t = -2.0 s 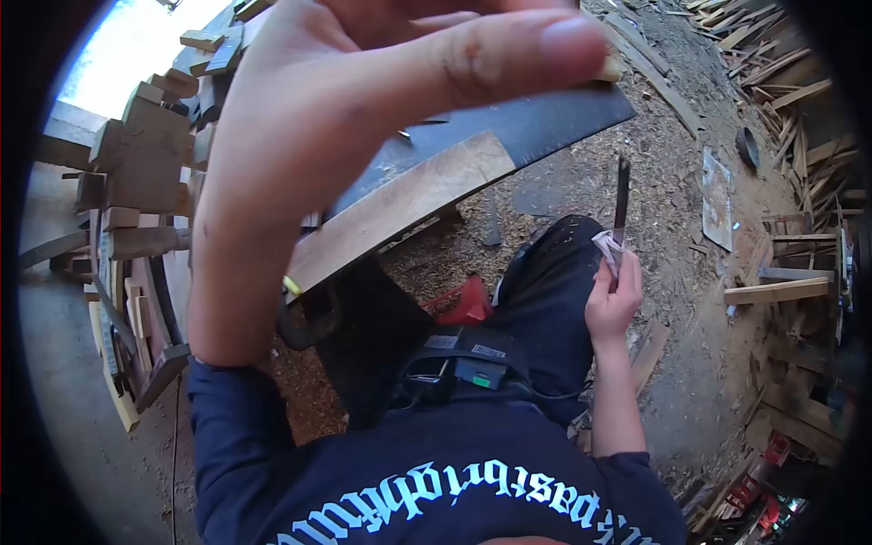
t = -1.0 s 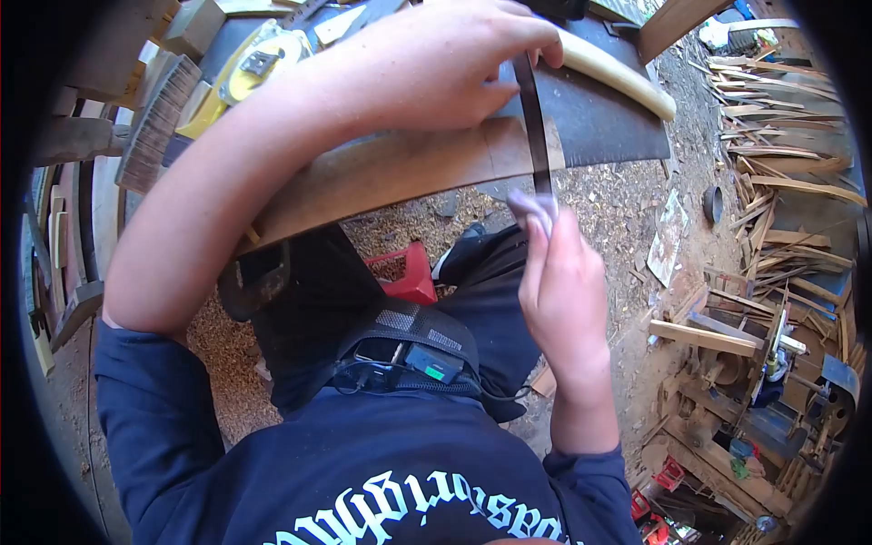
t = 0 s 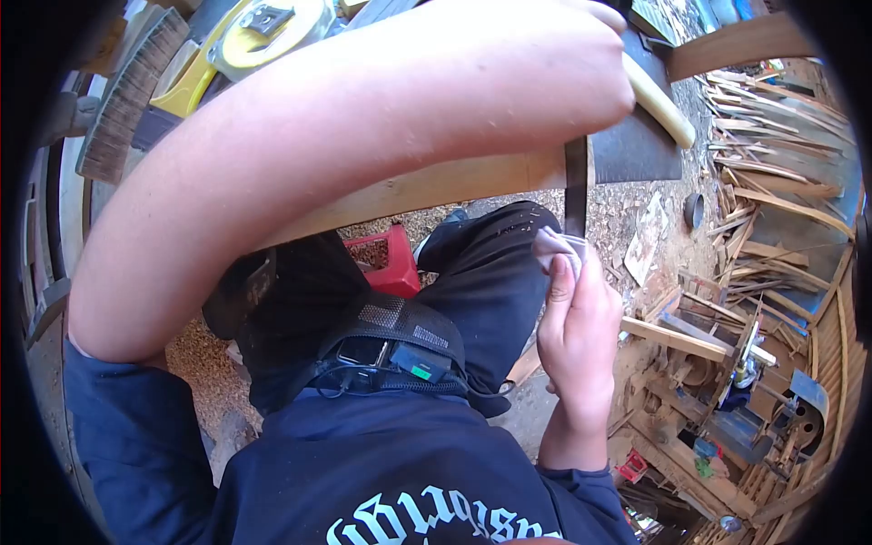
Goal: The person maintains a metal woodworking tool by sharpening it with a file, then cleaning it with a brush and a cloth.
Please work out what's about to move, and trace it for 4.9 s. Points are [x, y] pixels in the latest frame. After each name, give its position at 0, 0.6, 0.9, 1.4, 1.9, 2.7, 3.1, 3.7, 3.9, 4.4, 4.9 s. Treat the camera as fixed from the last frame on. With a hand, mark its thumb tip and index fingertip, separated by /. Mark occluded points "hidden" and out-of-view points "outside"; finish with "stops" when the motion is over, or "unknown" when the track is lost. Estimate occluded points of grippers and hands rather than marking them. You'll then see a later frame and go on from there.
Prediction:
hacksaw blade with cloth-wrapped grip: [576, 198] [573, 158] [574, 158] [573, 190] [568, 210] [564, 234] [567, 212] [568, 201] [571, 183] [571, 176] [561, 218]
left hand: [551, 117]/[514, 103] [523, 66]/[518, 68] [536, 85]/[570, 59] [548, 101]/[593, 102] [525, 116]/[581, 112] [486, 159]/[557, 145] [487, 151]/[562, 132] [492, 141]/[571, 121] [501, 117]/[580, 96] [515, 90]/[590, 61] [531, 153]/[585, 120]
right hand: [559, 250]/[552, 238] [554, 227]/[553, 215] [547, 220]/[555, 224] [541, 245]/[559, 255] [531, 249]/[544, 257] [532, 246]/[542, 254] [534, 240]/[545, 241] [534, 237]/[541, 241] [538, 223]/[547, 225] [533, 222]/[544, 218] [525, 251]/[529, 236]

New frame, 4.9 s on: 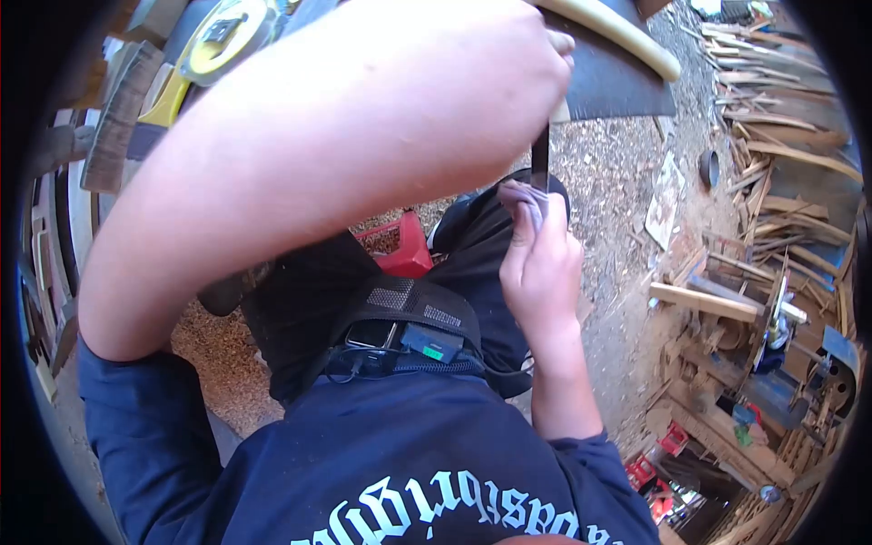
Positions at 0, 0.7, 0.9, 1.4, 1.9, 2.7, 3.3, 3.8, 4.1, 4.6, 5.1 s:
hacksaw blade with cloth-wrapped grip: [540, 157] [544, 157] [543, 111] [546, 121] [549, 134] [542, 107] [543, 161] [538, 101] [542, 133] [604, 243] [539, 185]
left hand: [482, 88]/[539, 50] [460, 62]/[503, 40] [467, 36]/[511, 7] [459, 34]/[507, 5] [468, 18]/outside [446, 15]/outside [457, 70]/[545, 48] [446, 36]/[515, 0] [465, 61]/[499, 16] [582, 176]/[605, 140] [168, 88]/[186, 99]
right hand: [514, 201]/[517, 186] [524, 200]/[526, 194] [529, 168]/[537, 166] [539, 174]/[542, 174] [535, 186]/[538, 178] [521, 164]/[532, 155] [514, 210]/[524, 201] [529, 166]/[528, 162] [526, 184]/[531, 167] [563, 282]/[564, 268] [545, 218]/[549, 209]

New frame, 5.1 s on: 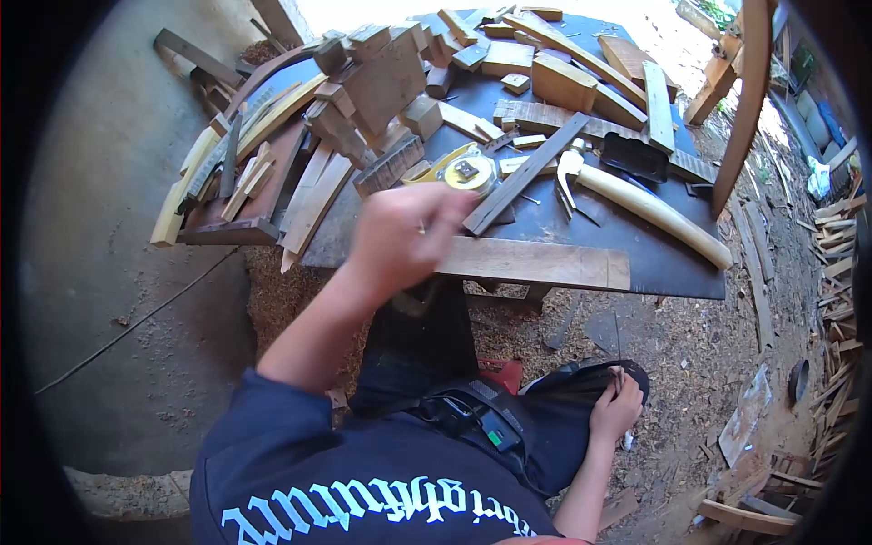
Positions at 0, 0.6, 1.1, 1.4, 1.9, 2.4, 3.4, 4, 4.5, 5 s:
yellow-handled paintbrush: [428, 174] [428, 174] [428, 174] [428, 174] [428, 174] [431, 177] [569, 262] [620, 252] [628, 228] [652, 202]
left hand: [466, 196]/[462, 202] [537, 238]/[544, 205] [603, 289]/[606, 223] [571, 309]/[578, 266] [429, 202]/[437, 165] [429, 202]/[420, 168] [590, 282]/[583, 261] [630, 287]/[623, 270] [631, 261]/[621, 247] [662, 235]/[642, 221]

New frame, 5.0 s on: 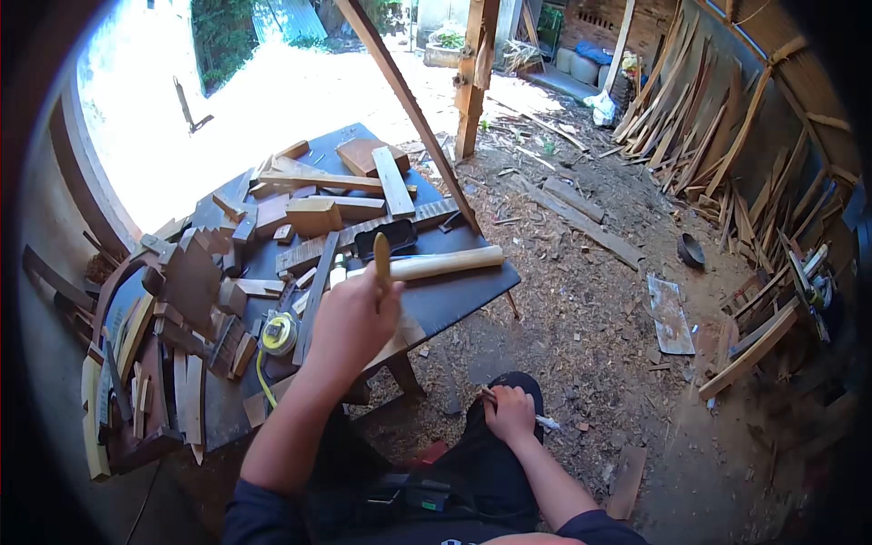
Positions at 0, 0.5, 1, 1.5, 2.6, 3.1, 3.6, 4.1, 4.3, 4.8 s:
hacksaw blade with cloth-wrapped grip: [482, 391] [480, 388] [486, 387] [482, 387] [480, 382] [480, 383] [445, 355] [423, 347] [414, 336] [422, 350]
yellow-handled paintbrush: [383, 272] [407, 260] [449, 307] [437, 292] [337, 350] [365, 341] [325, 328] [323, 339] stops
left hand: [399, 289]/[383, 289] [416, 290]/[400, 283] [458, 323]/[443, 314] [456, 302]/[447, 290] [359, 340]/[349, 341] [392, 340]/[375, 340] [352, 326]/[338, 329] [352, 345]/[340, 347] stops
right hand: [486, 399]/[494, 397] [484, 397]/[492, 395] [491, 398]/[497, 395] [486, 395]/[494, 395] [490, 396]/[494, 387] [497, 401]/[499, 389] [448, 405]/[448, 384] [431, 392]/[432, 375] [427, 378]/[434, 373] [428, 383]/[434, 378]

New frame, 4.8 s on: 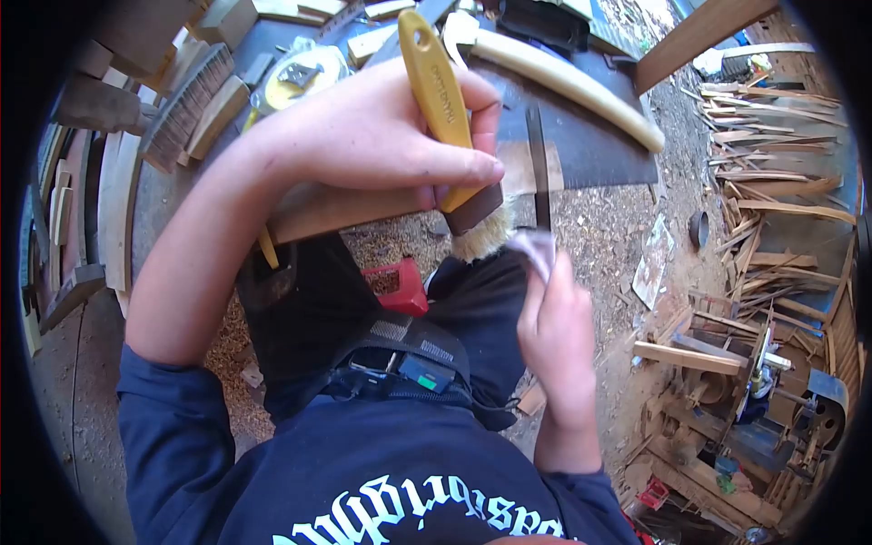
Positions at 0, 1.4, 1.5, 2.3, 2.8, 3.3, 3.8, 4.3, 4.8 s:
hacksaw blade with cloth-wrapped grip: [542, 204] [539, 164] [544, 165] [542, 197] [544, 195] [557, 206] [540, 212] [539, 175] [538, 175]
left hand: [501, 173]/[460, 162] [511, 179]/[475, 162] [514, 182]/[475, 165] [504, 184]/[469, 169] [507, 182]/[470, 167] [510, 178]/[477, 165] [509, 180]/[474, 164] [517, 189]/[479, 173] [503, 163]/[471, 152]
right hand: [531, 257]/[538, 251] [536, 267]/[559, 204] [543, 268]/[563, 215] [518, 318]/[489, 297] [521, 290]/[498, 272] [539, 305]/[563, 232] [530, 306]/[562, 240] [539, 278]/[559, 203] [544, 282]/[564, 203]

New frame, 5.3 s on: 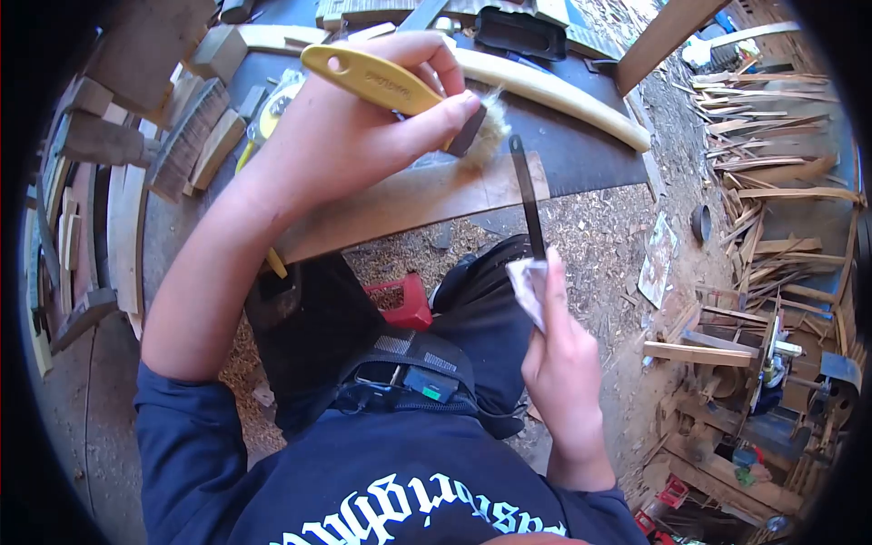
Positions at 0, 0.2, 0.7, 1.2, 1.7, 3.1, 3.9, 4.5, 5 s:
hacksaw blade with cloth-wrapped grip: [533, 226] [524, 190] [532, 234] [521, 181] [530, 223] [537, 225] [532, 207] [529, 223] [524, 178]
yellow-handled paintbrush: [413, 98] [412, 89] [422, 115] [416, 110] [418, 116] [413, 109] [437, 126] [457, 152] [453, 156]
left hand: [461, 104]/[442, 94] [462, 90]/[441, 82] [469, 112]/[453, 96] [468, 122]/[440, 119] [467, 124]/[443, 115] [473, 126]/[448, 126] [472, 128]/[446, 126] [497, 127]/[468, 127] [473, 127]/[447, 129]
right hand: [541, 315]/[553, 243] [541, 292]/[547, 219] [537, 323]/[556, 254] [536, 285]/[546, 209] [534, 315]/[550, 244] [546, 315]/[554, 239] [527, 295]/[543, 229] [517, 289]/[540, 233] [515, 250]/[539, 185]

